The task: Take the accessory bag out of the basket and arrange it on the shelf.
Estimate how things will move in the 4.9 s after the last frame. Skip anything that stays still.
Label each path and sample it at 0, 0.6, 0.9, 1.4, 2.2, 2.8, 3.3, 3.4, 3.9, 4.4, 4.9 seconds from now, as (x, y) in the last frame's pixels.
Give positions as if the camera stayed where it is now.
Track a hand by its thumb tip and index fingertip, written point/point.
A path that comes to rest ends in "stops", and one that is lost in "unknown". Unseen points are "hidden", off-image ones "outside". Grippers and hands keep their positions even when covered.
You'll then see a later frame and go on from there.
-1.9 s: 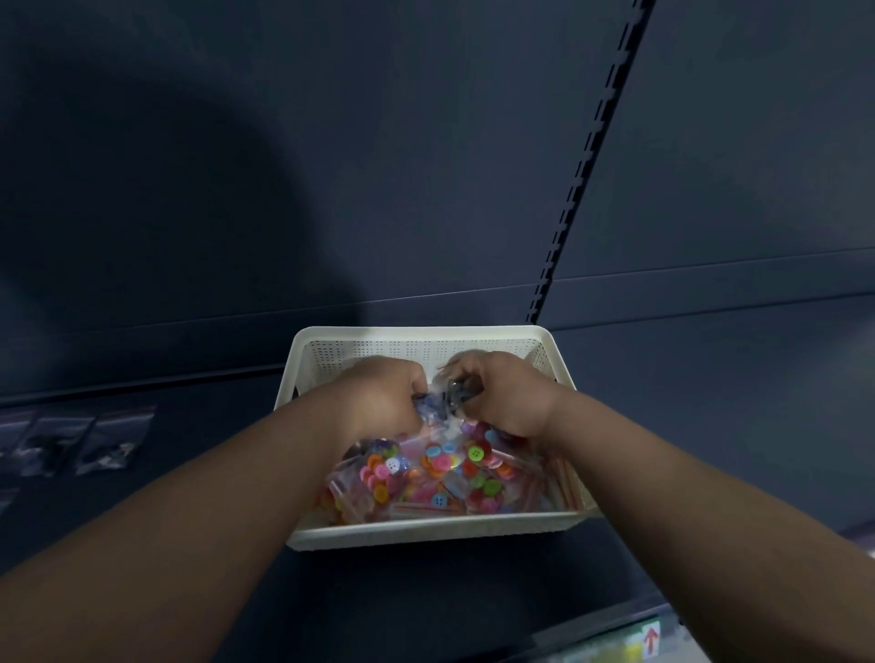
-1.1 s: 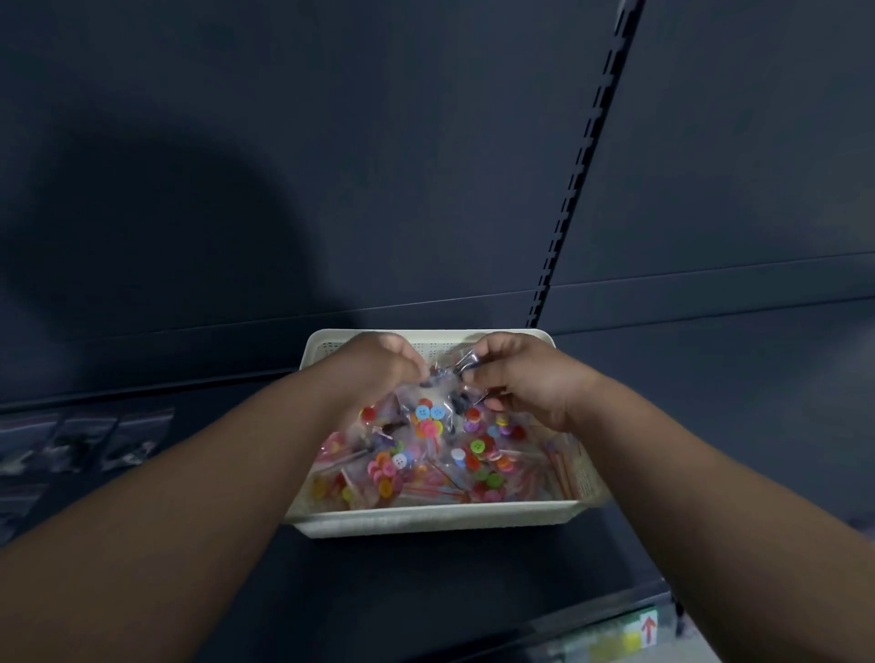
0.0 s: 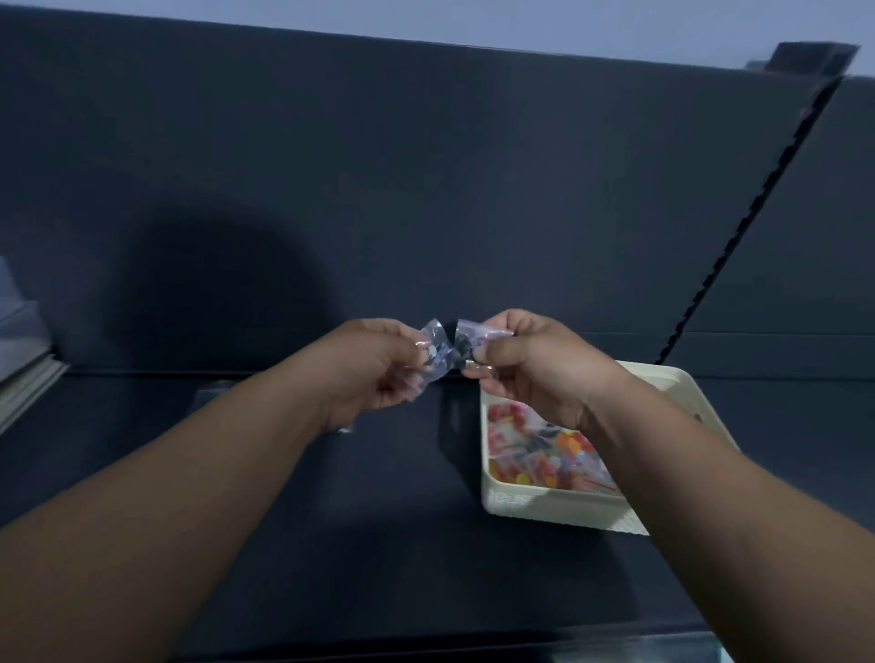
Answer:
white plastic basket: (602, 448) (602, 448) (602, 448) (602, 448) (602, 448) (602, 448) (672, 457) (709, 450) (871, 447) outside outside
clear bag of metal fasteners: (431, 353) (249, 422) (259, 449) (317, 463) (318, 469) (299, 466) stops
clear bag of metal fasteners: (476, 344) (294, 402) (327, 439) (361, 467) stops
left hand: (423, 360)/(429, 347) (222, 411)/(216, 412) (243, 432)/(246, 432) (285, 458)/(304, 421) (305, 467)/(328, 420) (523, 421)/(511, 374) (591, 425)/(574, 392) (630, 413)/(609, 382) (807, 415)/(773, 378) (819, 418)/(801, 399) (786, 451)/(771, 439)
right hand: (471, 357)/(478, 337) (277, 412)/(275, 377) (317, 446)/(306, 404) (349, 475)/(348, 429) (351, 463)/(349, 420) (640, 428)/(619, 395) (758, 447)/(737, 406) (795, 442)/(776, 404) outside (842, 431)/(814, 413) (806, 447)/(791, 434)

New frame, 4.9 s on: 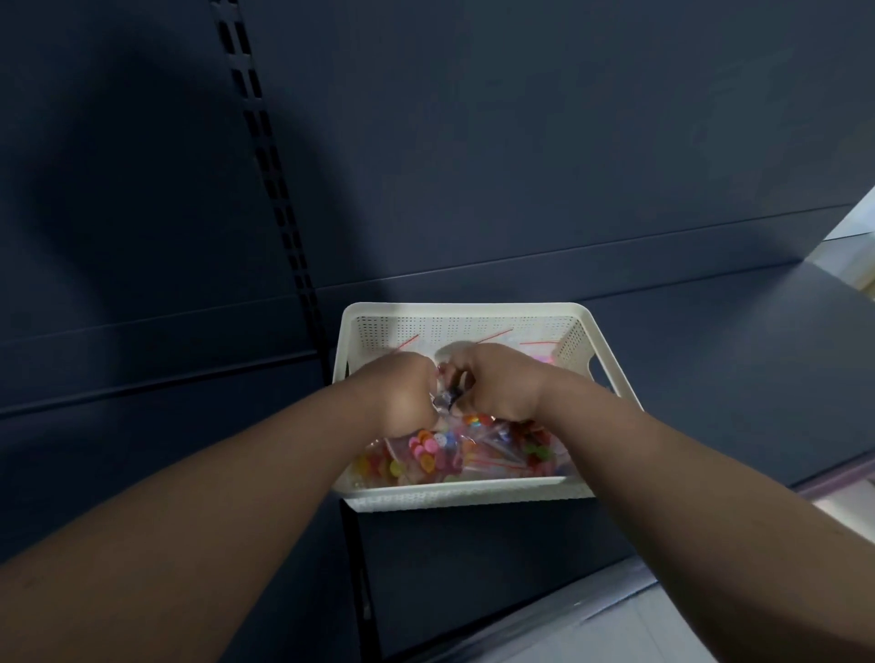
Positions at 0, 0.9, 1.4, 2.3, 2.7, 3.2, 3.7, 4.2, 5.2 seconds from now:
bag of pink and orange buttons: hidden (436, 383) (127, 364) (16, 625) (123, 651) (153, 655) outside outside outside
bag of red, yellow and orange buttons: hidden (490, 380) (237, 381) (131, 587) (210, 598) (237, 634) (232, 642) outside outside
left hand: (434, 420)/(429, 405) (418, 400)/(427, 387) (109, 375)/(109, 376) outside outside/(147, 661) outside/(163, 654) outside/(149, 660) outside outside/(34, 612)
right hand: (457, 409)/(447, 395) (483, 375)/(485, 355) (225, 375)/(216, 342) (123, 598)/(105, 567) (271, 621)/(230, 639) (282, 634)/(216, 628) (248, 656)/(209, 644) outside (122, 576)/(137, 574)

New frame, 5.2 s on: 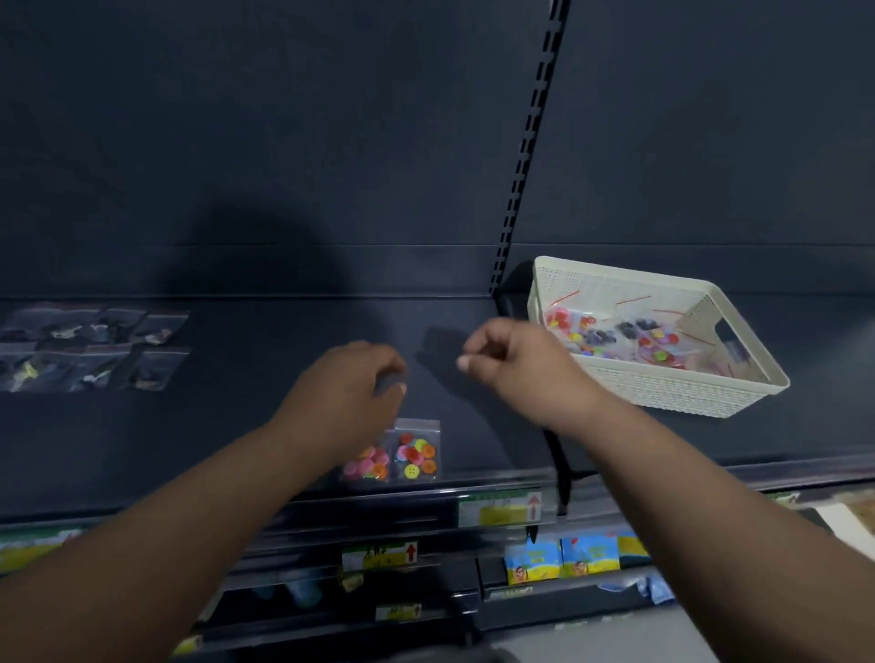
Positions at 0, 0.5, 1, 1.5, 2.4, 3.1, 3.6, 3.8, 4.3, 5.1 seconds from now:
bag of yellow, white and red buttons: hidden hidden hidden (592, 319) (432, 357) (331, 404) (325, 414) (318, 427) (321, 447) (329, 451)
bag of blue, orange and pink buttons: hidden hidden hidden (626, 310) (478, 346) (464, 392) (463, 429) (457, 417) (460, 434) (460, 448)
left hand: (400, 380)/(407, 371) (617, 318)/(612, 297) (611, 354)/(605, 346) (611, 296)/(615, 296) (446, 333)/(433, 309) (319, 394)/(329, 380) (280, 428)/(314, 422) (309, 433)/(326, 421) (313, 447)/(320, 445) (340, 416)/(346, 405)
right hand: (456, 361)/(466, 360) (669, 320)/(640, 313) (637, 367)/(613, 359) (634, 314)/(639, 306) (460, 322)/(474, 316) (468, 391)/(477, 383) (491, 424)/(462, 412) (469, 422)/(466, 415) (465, 444)/(453, 437) (471, 416)/(475, 427)

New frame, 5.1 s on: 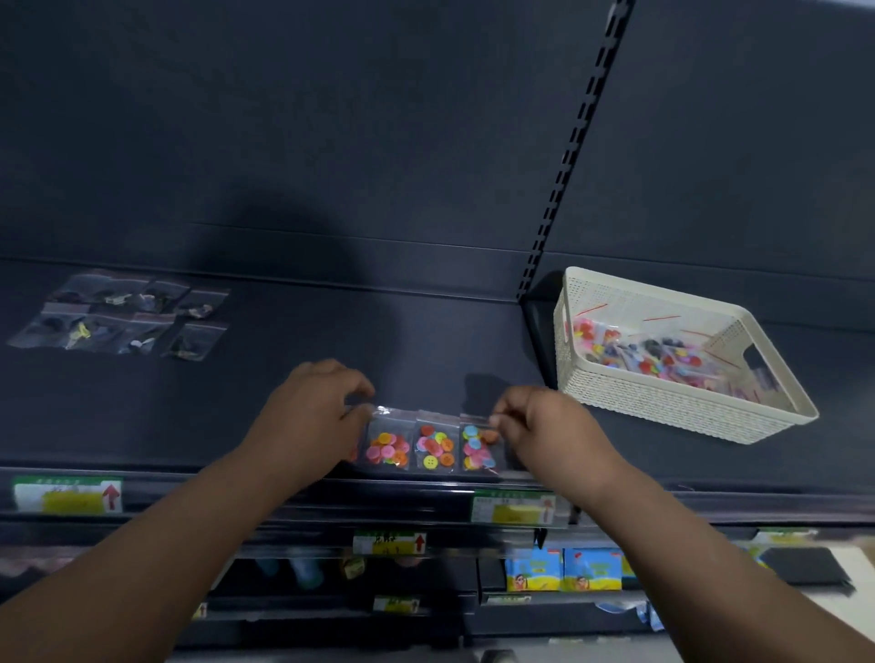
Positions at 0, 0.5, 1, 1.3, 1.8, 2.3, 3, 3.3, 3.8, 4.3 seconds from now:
bag of blue, white and red buttons: hidden hidden hidden (623, 362) (622, 310) (490, 317) (369, 348) (361, 358) (313, 342) (340, 343)
bag of red and pink buttons: hidden hidden hidden hidden (699, 297) (540, 277) (394, 306) (387, 314) (342, 362) (350, 374)
bag of a few pink and blue buttons: hidden hidden hidden hidden (711, 310) (555, 291) (431, 335) (410, 340) (374, 375) (398, 370)
left hand: (368, 401)/(374, 391) (602, 322)/(601, 302) (649, 362)/(641, 341) (638, 354)/(632, 349) (644, 281)/(655, 280) (509, 292)/(524, 273) (384, 321)/(377, 320) (371, 333)/(367, 332) (302, 323)/(312, 313) (329, 324)/(335, 314)
right hand: (493, 415)/(497, 426) (666, 338)/(652, 325) (678, 383)/(658, 346) (677, 368)/(686, 366) (681, 312)/(685, 295) (521, 288)/(537, 266) (429, 341)/(415, 314) (387, 325)/(392, 319) (347, 363)/(348, 359) (366, 341)/(388, 365)

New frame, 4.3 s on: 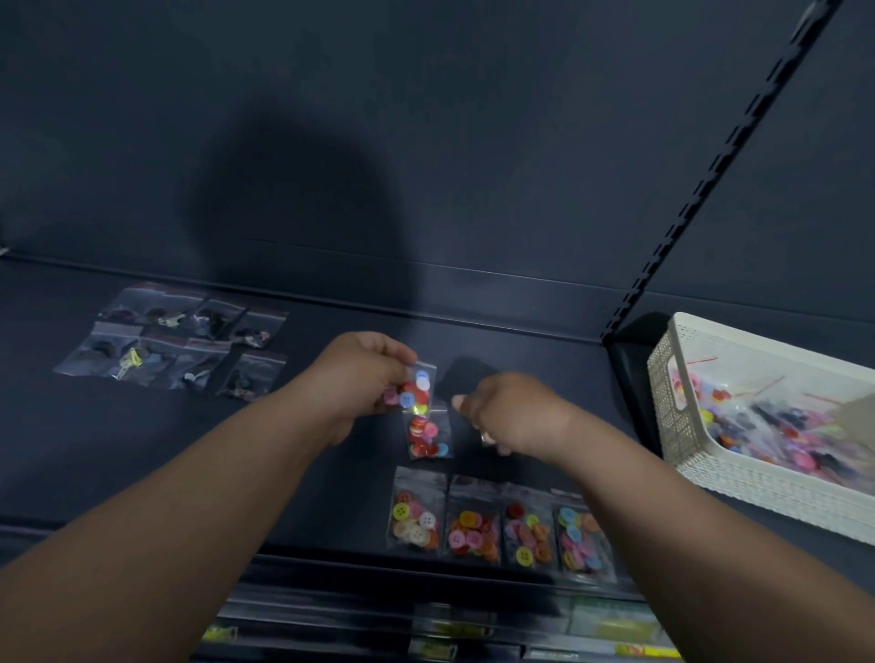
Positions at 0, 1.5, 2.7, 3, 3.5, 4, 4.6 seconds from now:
bag of blue, white and red buttons: (413, 390) (476, 456) stops
bag of a few pink and blue buttons: (487, 436) (536, 435) (533, 472) stops
bag of green, pink and purple buttons: hidden hidden hidden hidden hidden (835, 443) (855, 426)
left hand: (408, 374)/(416, 364) (439, 430)/(438, 423) (521, 427)/(523, 405) (710, 390)/(703, 346) (853, 485)/(822, 460) (761, 453)/(778, 457) (787, 415)/(800, 410)
right hand: (449, 396)/(471, 425) (528, 417)/(519, 422) (551, 426)/(546, 411) (720, 397)/(706, 355) (850, 494)/(824, 462) (822, 456)/(814, 451) (840, 429)/(831, 401)

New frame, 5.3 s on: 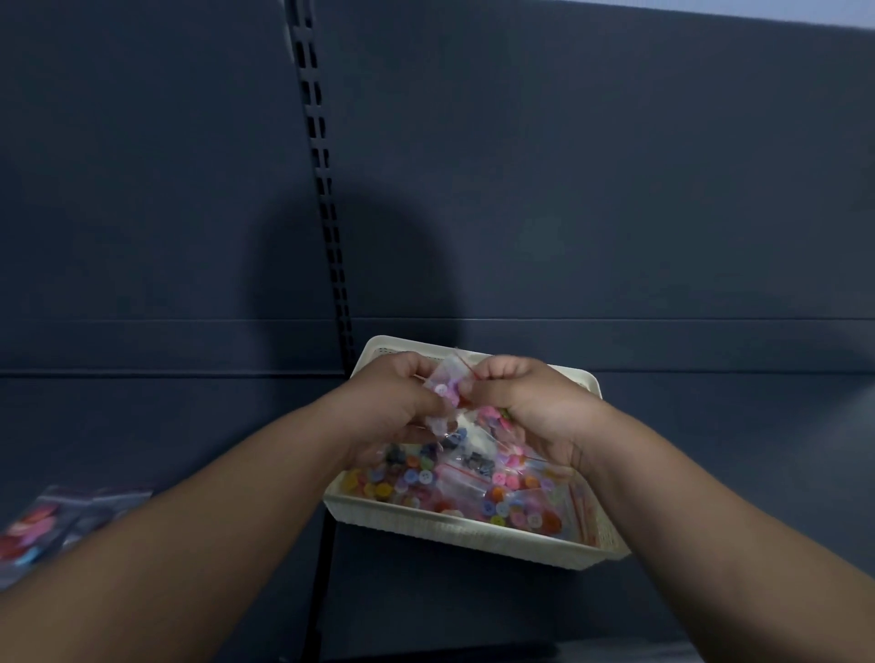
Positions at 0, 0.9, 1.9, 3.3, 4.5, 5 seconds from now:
bag of white, pink and yellow buttons: (446, 388) (46, 433) (76, 452) (86, 464) stops
bag of green, pink and purple buttons: (492, 416) (125, 444) (143, 442) (139, 460) stops
bag of orange and white buttons: hidden hidden hidden hidden (445, 424) (422, 390)
clear zip bag of small accessories: hidden hidden hidden hidden (479, 419) (452, 385)
left hand: (457, 410)/(457, 387) (50, 423)/(44, 419) (74, 457)/(83, 449) (105, 411)/(115, 388) (466, 448)/(458, 444) (439, 400)/(440, 398)
right hand: (449, 391)/(457, 394) (150, 431)/(136, 414) (151, 445)/(142, 444) (137, 402)/(152, 384) (475, 433)/(472, 431) (438, 394)/(432, 384)

